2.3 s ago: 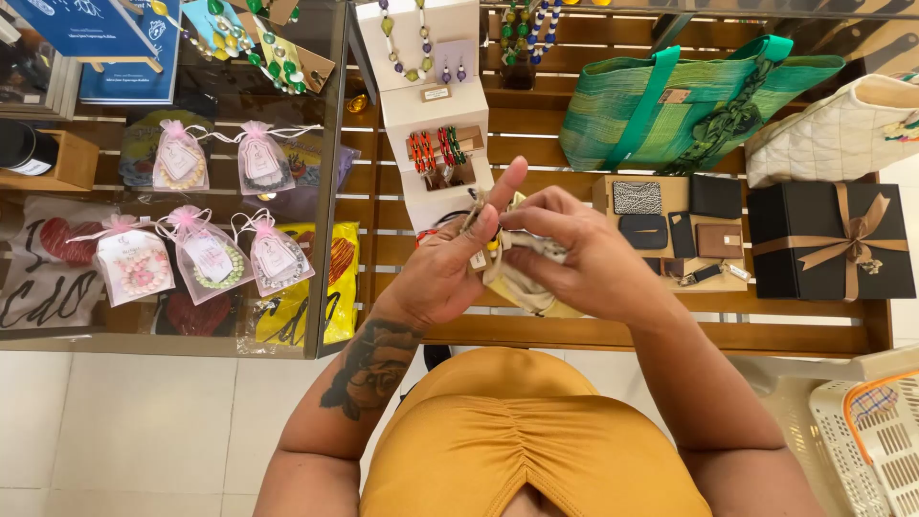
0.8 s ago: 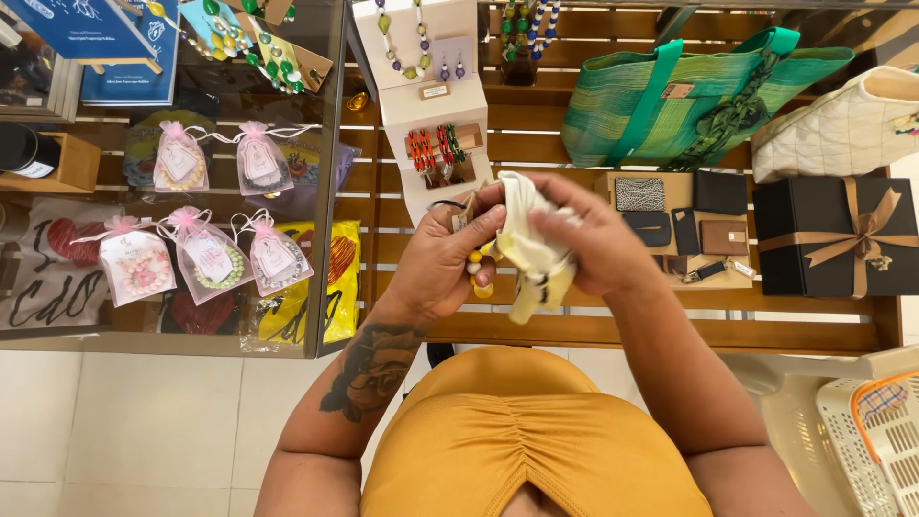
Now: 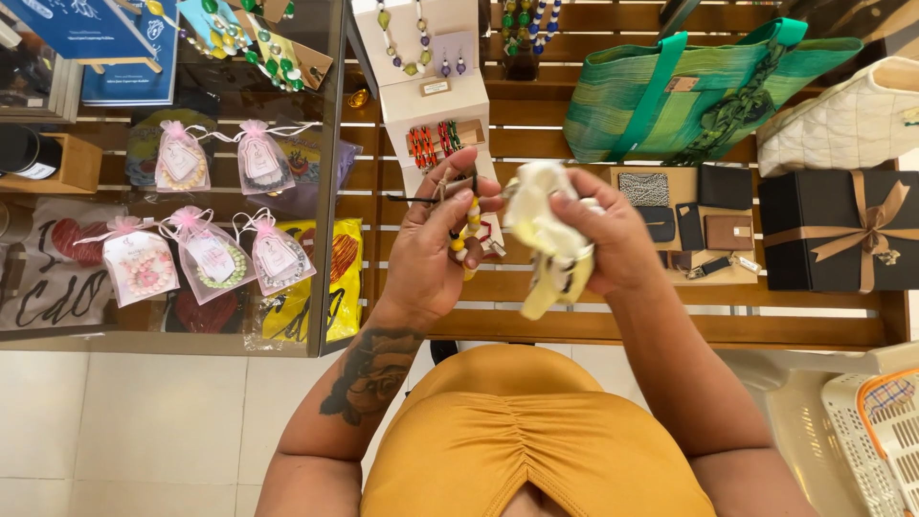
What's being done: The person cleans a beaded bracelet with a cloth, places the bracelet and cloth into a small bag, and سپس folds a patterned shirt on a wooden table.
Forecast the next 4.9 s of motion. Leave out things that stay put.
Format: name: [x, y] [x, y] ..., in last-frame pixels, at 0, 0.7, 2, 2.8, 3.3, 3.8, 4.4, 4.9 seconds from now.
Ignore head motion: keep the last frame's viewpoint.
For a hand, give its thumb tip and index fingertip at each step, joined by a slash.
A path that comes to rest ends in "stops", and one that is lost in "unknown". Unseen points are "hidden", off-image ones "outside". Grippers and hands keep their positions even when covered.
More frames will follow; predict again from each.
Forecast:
yellow and white beaded necklace with black cord: [465, 233] [429, 225] [427, 205] [478, 207] [487, 232] [473, 252] [472, 278] [472, 264]
cream patterned cloth: [547, 237] [494, 274] [488, 249] [508, 258] [523, 274] [504, 299] [517, 302] [509, 299]
left hand: [463, 198]/[468, 153] [484, 216]/[459, 148] [462, 191]/[458, 152] [469, 193]/[474, 153] [440, 175]/[469, 138] [448, 175]/[474, 145] [437, 218]/[480, 260] [458, 227]/[483, 226]
right hand: [559, 197]/[546, 176] [483, 251]/[462, 220] [469, 247]/[472, 211] [484, 240]/[492, 196] [500, 251]/[497, 237] [473, 278]/[472, 268] [487, 263]/[465, 250] [475, 265]/[467, 259]

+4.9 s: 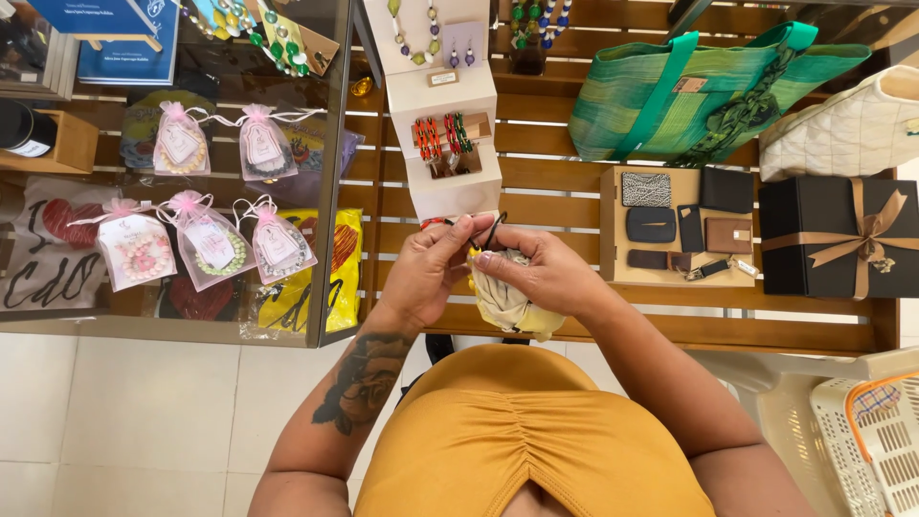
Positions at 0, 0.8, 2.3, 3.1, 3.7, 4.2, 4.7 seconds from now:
yellow and white beaded necklace with black cord: [475, 258] [494, 264] [491, 266] [478, 211] [476, 223] [458, 259] [455, 248]
cream patterned cloth: [513, 294] [526, 266] [557, 262] [519, 229] [540, 231] [503, 287] [519, 272]
left hand: [462, 221]/[488, 220] [491, 240]/[503, 252] [507, 240]/[524, 248] [459, 181]/[484, 174] [456, 179]/[481, 181] [427, 179]/[455, 178] [397, 169]/[421, 168]
right hand: [479, 259]/[470, 253] [505, 232]/[500, 210] [551, 209]/[537, 205] [521, 213]/[528, 184] [557, 197]/[541, 178] [482, 289]/[465, 264] [503, 253]/[495, 239]

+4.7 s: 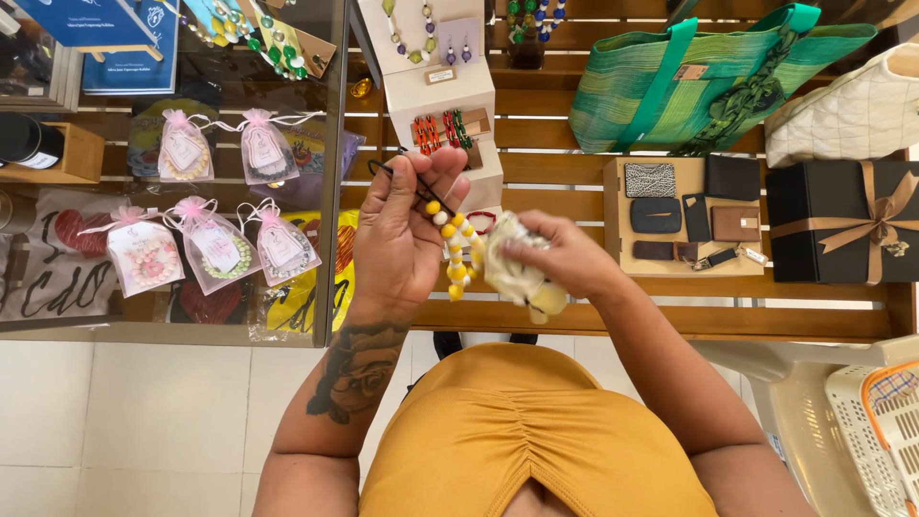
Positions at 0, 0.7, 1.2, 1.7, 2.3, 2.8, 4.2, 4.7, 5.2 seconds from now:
yellow and white beaded necklace with black cord: [455, 244] [473, 212] [485, 210] [482, 251] [472, 232] [461, 246] [462, 220] [475, 237] [455, 204]
cream patterned cloth: [521, 267] [492, 251] [507, 245] [516, 218] [541, 204] [507, 279] [502, 265] [518, 237] [487, 199]
left hand: [395, 167]/[419, 165] [457, 192]/[474, 174] [466, 194]/[489, 184] [478, 203]/[498, 213] [470, 184]/[491, 183] [428, 154]/[455, 154] [429, 148]/[455, 147] [473, 206]/[511, 227] [460, 189]/[485, 177]
right hand: [505, 249]/[497, 235] [473, 240]/[470, 188] [482, 226]/[473, 192] [489, 195]/[490, 169] [540, 177]/[529, 156] [484, 284]/[466, 259] [477, 264]/[463, 243] [488, 211]/[499, 189] [479, 217]/[480, 185]

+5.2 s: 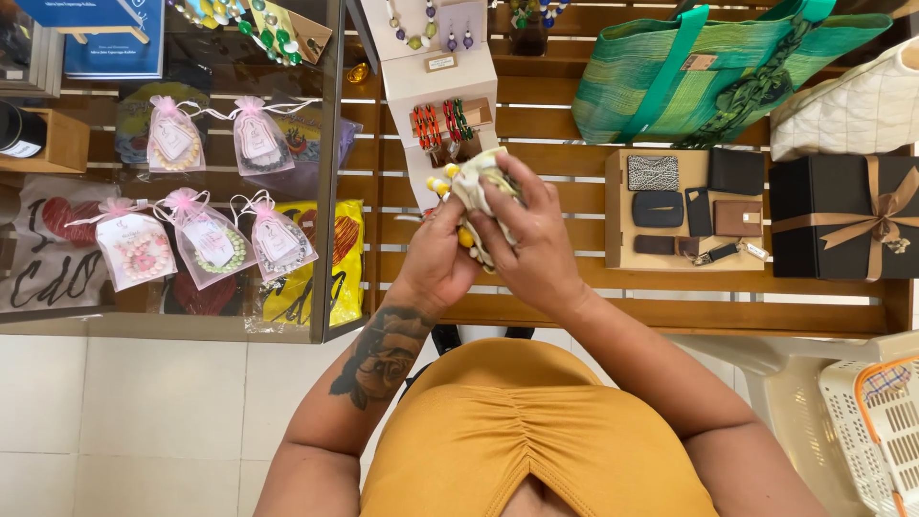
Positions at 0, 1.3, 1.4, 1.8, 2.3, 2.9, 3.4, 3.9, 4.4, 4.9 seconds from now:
yellow and white beaded necklace with black cord: [452, 201] [425, 194] [428, 193] [447, 200] [446, 205] [435, 175] [453, 205] [461, 214] [455, 192] [455, 241]
cream patterned cloth: [485, 198] [500, 263] [519, 256] [499, 252] [529, 226] [474, 226] [505, 216] [523, 233] [502, 264] [508, 282]
left hand: [458, 186]/[484, 174] [385, 153]/[421, 122] [386, 150]/[424, 117] [411, 162]/[453, 138] [409, 162]/[451, 140] [427, 164]/[468, 136] [415, 166]/[471, 142] [439, 175]/[476, 147] [473, 197]/[494, 166] [413, 162]/[459, 140]
right hand: [477, 217]/[478, 184] [500, 261]/[491, 229] [523, 241]/[516, 223] [484, 250]/[494, 212] [530, 200]/[521, 184] [469, 250]/[457, 219] [505, 202]/[506, 173] [516, 216]/[517, 188] [469, 269]/[472, 232] [473, 292]/[476, 256]

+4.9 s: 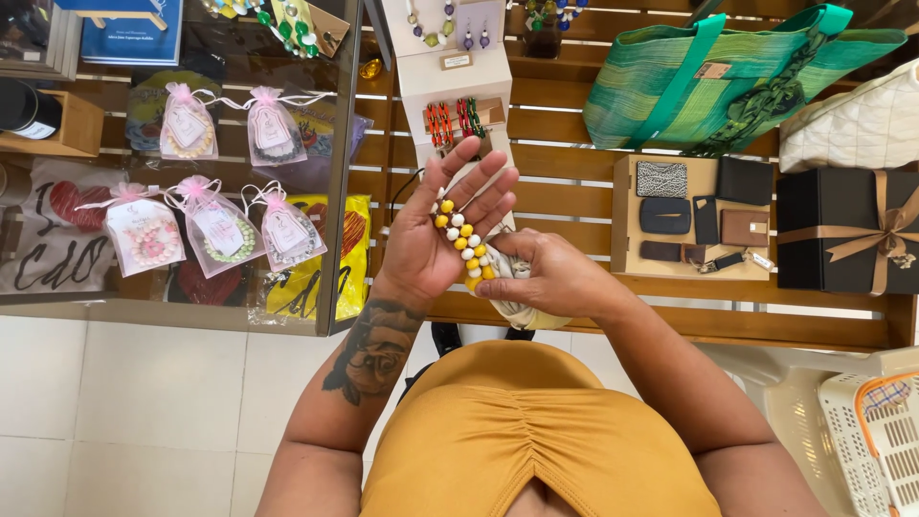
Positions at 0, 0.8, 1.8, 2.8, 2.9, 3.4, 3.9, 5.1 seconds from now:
yellow and white beaded necklace with black cord: [465, 244] [454, 223] [457, 216] [498, 241] [494, 249] [497, 238] [498, 242] [472, 219]
cream patterned cloth: [517, 287] [503, 268] [488, 234] [521, 270] [523, 277] [564, 246] [535, 256] [511, 299]
left hand: [426, 163]/[473, 142] [412, 166]/[442, 127] [449, 181]/[464, 140] [495, 197]/[543, 192] [475, 187]/[519, 180] [454, 169]/[508, 142] [457, 180]/[503, 149] [494, 191]/[542, 176]
right hand: [482, 296]/[485, 259] [493, 260]/[497, 242] [474, 250]/[476, 216] [504, 272]/[508, 242] [501, 277]/[500, 240] [552, 224]/[551, 201] [527, 252]/[533, 223] [488, 281]/[480, 263]

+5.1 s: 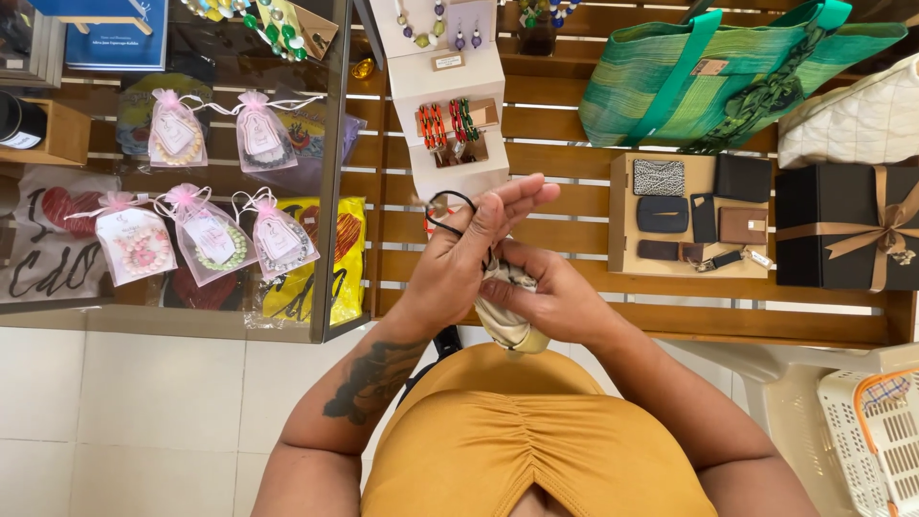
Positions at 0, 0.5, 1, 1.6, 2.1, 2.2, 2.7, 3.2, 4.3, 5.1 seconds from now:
yellow and white beaded necklace with black cord: [467, 227] [504, 240] [550, 226] [552, 230] [506, 252] [504, 255] [496, 276] [490, 279] [510, 251] [461, 218]
cream patterned cloth: [508, 306] [525, 293] [572, 262] [595, 223] [572, 291] [562, 295] [550, 319] [532, 316] [546, 304] [502, 232]
left hand: [488, 199]/[538, 182] [472, 200]/[539, 214] [519, 264]/[538, 263] [541, 286]/[558, 296] [488, 197]/[521, 202] [477, 197]/[509, 201] [450, 196]/[484, 193] [455, 198]/[488, 197] [456, 197]/[531, 183] [489, 219]/[515, 203]
right hand: [484, 289]/[476, 270] [505, 270]/[499, 261] [567, 218]/[558, 207] [603, 170]/[594, 141] [563, 240]/[533, 220] [548, 257]/[519, 223] [510, 324]/[499, 298] [495, 309]/[488, 289] [518, 296]/[503, 266] [492, 253]/[501, 199]

